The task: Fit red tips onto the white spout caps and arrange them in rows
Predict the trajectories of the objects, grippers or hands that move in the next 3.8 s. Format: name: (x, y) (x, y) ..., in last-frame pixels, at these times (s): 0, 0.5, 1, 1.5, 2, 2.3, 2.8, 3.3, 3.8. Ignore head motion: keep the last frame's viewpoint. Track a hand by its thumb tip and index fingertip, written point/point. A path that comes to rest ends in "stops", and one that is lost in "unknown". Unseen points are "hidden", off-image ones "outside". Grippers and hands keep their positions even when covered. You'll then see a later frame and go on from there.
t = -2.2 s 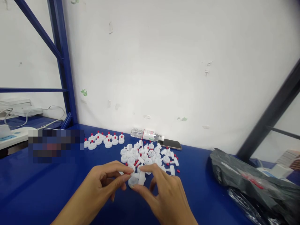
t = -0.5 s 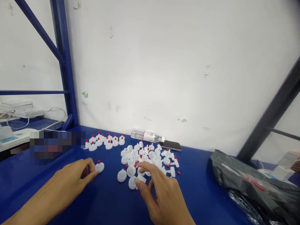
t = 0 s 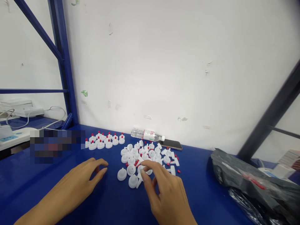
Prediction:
white spout cap: (122, 175) (126, 179) (149, 165) (147, 167) (146, 168) (142, 170) (139, 174) (137, 178) (137, 179)
small red tip: hidden hidden hidden hidden hidden (128, 165) (128, 171) (131, 174) (130, 172)
left hand: (105, 168)/(107, 166) (125, 172)/(125, 177) (123, 167)/(126, 163) (120, 172)/(127, 168) (124, 167)/(127, 170) (128, 166)/(129, 167) (130, 172)/(128, 171) (132, 178)/(133, 179) (131, 172)/(132, 167)
right hand: (144, 173)/(140, 166) (137, 180)/(137, 169) (146, 169)/(148, 159) (145, 170)/(146, 159) (144, 173)/(146, 160) (144, 174)/(141, 161) (141, 179)/(139, 161) (138, 182)/(136, 163) (137, 185)/(137, 166)

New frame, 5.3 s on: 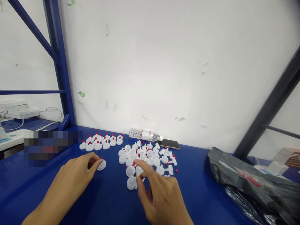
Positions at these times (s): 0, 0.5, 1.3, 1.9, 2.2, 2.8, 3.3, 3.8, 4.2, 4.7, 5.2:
white spout cap: (101, 165) (101, 150) stops
white spout cap: (132, 183) (132, 183) (125, 181) (121, 175) (130, 180) (124, 184) (123, 186) (125, 189) (115, 177) (115, 164) (112, 154)
small red tip: (100, 161) (102, 145) stops
small red tip: hidden hidden (175, 181) (170, 174) (150, 163) (130, 169) (131, 172) (129, 181) (115, 170) (117, 158) (113, 149)
left hand: (103, 159)/(100, 164) (110, 168)/(111, 167) (128, 175)/(124, 181) (125, 170)/(131, 164) (137, 184)/(140, 167) (134, 186)/(139, 165) (128, 183)/(133, 159) (139, 195)/(143, 175) (114, 181)/(122, 159) (113, 194)/(116, 179) (120, 184)/(127, 168)
right hand: (140, 178)/(134, 162) (148, 171)/(141, 160) (179, 189)/(178, 186) (178, 173)/(172, 175) (152, 165)/(153, 165) (135, 173)/(134, 171) (127, 181)/(130, 172) (126, 187)/(125, 176) (151, 162)/(148, 161) (153, 162)/(150, 161) (154, 162)/(150, 161)

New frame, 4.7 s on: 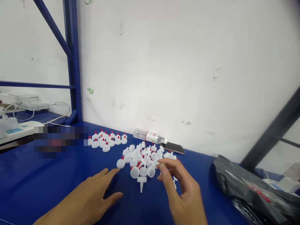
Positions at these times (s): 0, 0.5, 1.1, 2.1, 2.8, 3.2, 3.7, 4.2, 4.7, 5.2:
white spout cap: (120, 164) (118, 153) stops
white spout cap: (135, 173) (135, 173) (137, 183) (133, 176) (141, 182) (143, 187) (143, 190) (145, 191) (142, 192) (114, 172)
small red tip: (122, 157) (119, 148) stops
small red tip: hidden hidden (166, 185) (165, 185) (152, 180) (148, 182) (150, 182) (153, 183) (145, 181) (119, 166)
left hand: (117, 193)/(119, 178) (124, 184)/(131, 168) (136, 189)/(143, 176) (136, 179)/(139, 170) (142, 189)/(144, 164) (145, 196)/(148, 168) (148, 201)/(151, 174) (148, 201)/(151, 173) (150, 204)/(146, 179) (115, 175)/(121, 164)
right hand: (163, 165)/(158, 165) (162, 166)/(158, 164) (168, 173)/(165, 171) (170, 184)/(165, 185) (152, 179)/(151, 180) (150, 184)/(144, 183) (153, 185)/(148, 186) (150, 186)/(153, 172) (170, 166)/(166, 171) (169, 166)/(165, 174)

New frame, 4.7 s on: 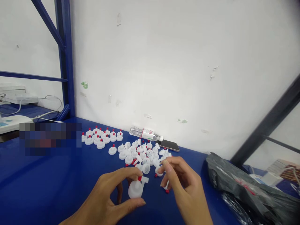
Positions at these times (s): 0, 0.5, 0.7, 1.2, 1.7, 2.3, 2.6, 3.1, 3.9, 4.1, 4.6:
white spout cap: (135, 189) (108, 170) (108, 170) (107, 171) (97, 150) stops
white spout cap: (144, 181) (144, 181) (144, 181) (144, 181) (144, 181) (139, 179) (140, 188) (131, 183) (138, 182) (139, 185) (135, 181)
small red tip: (140, 178) (113, 164) (112, 165) (108, 167) (97, 145) stops
small red tip: (167, 191) (167, 191) (167, 191) (167, 191) (167, 191) (167, 191) (163, 187) (155, 181) (147, 174) (144, 175) (145, 174)
left hand: (143, 200)/(141, 176) (109, 172)/(116, 161) (107, 173)/(116, 158) (119, 193)/(124, 190) (121, 186)/(127, 175) (127, 193)/(144, 188) (132, 192)/(139, 198) (130, 186)/(138, 178) (142, 189)/(146, 171) (143, 190)/(147, 171) (139, 185)/(141, 165)
right hand: (165, 163)/(161, 168) (163, 163)/(159, 171) (162, 164)/(157, 171) (162, 163)/(157, 171) (170, 160)/(166, 163) (174, 193)/(167, 189) (171, 190)/(164, 194) (158, 182)/(153, 183) (144, 173)/(144, 175) (142, 176)/(142, 177) (140, 172)/(137, 172)

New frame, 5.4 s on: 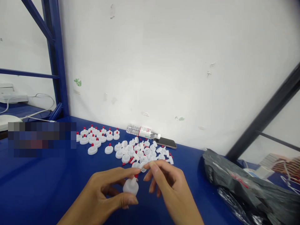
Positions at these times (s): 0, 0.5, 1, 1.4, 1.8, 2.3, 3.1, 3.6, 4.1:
white spout cap: (131, 187) (121, 184) (116, 182) (100, 152) stops
white spout cap: hidden hidden hidden hidden (164, 180) (135, 201) (136, 188) stops
small red tip: (136, 176) (124, 178) (117, 176) (100, 146) stops
small red tip: (154, 173) (154, 173) (154, 173) (154, 173) (154, 173) (154, 173) (155, 178) (155, 173) (155, 168)
left hand: (138, 195)/(141, 174) (117, 189)/(128, 169) (122, 195)/(128, 184) (115, 187)/(117, 178) (121, 188)/(125, 185) (133, 206)/(140, 198) (136, 190)/(140, 184) (136, 190)/(140, 182) (138, 191)/(141, 180)
right hand: (151, 163)/(141, 168) (149, 163)/(142, 170) (149, 164)/(143, 170) (152, 163)/(146, 169) (169, 174)/(166, 176) (159, 174)/(151, 173) (159, 180)/(153, 180) (164, 178)/(161, 179) (154, 168)/(149, 163)

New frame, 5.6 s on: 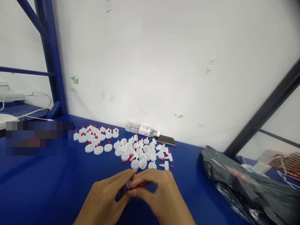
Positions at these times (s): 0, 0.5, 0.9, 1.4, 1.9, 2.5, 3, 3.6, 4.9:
white spout cap: (129, 185) (133, 194) (112, 175) (91, 156) stops
white spout cap: (152, 166) (152, 166) (152, 166) (152, 166) (146, 186) (135, 191) (124, 175) (127, 179) (126, 181)
small red tip: (132, 187) (135, 187) (113, 168) (91, 151) stops
small red tip: (172, 166) (172, 166) (172, 166) (172, 166) (172, 166) (172, 166) (172, 168) (148, 168) (132, 172)
left hand: (134, 185)/(137, 172) (134, 194)/(136, 172) unknown
right hand: (131, 191)/(127, 187) (137, 193)/(129, 189) (159, 171)/(155, 167) (160, 163)/(157, 161) (150, 182)/(142, 183) (181, 167)/(177, 165) (176, 169)/(174, 171) (151, 170)/(152, 170) (135, 178)/(133, 177)

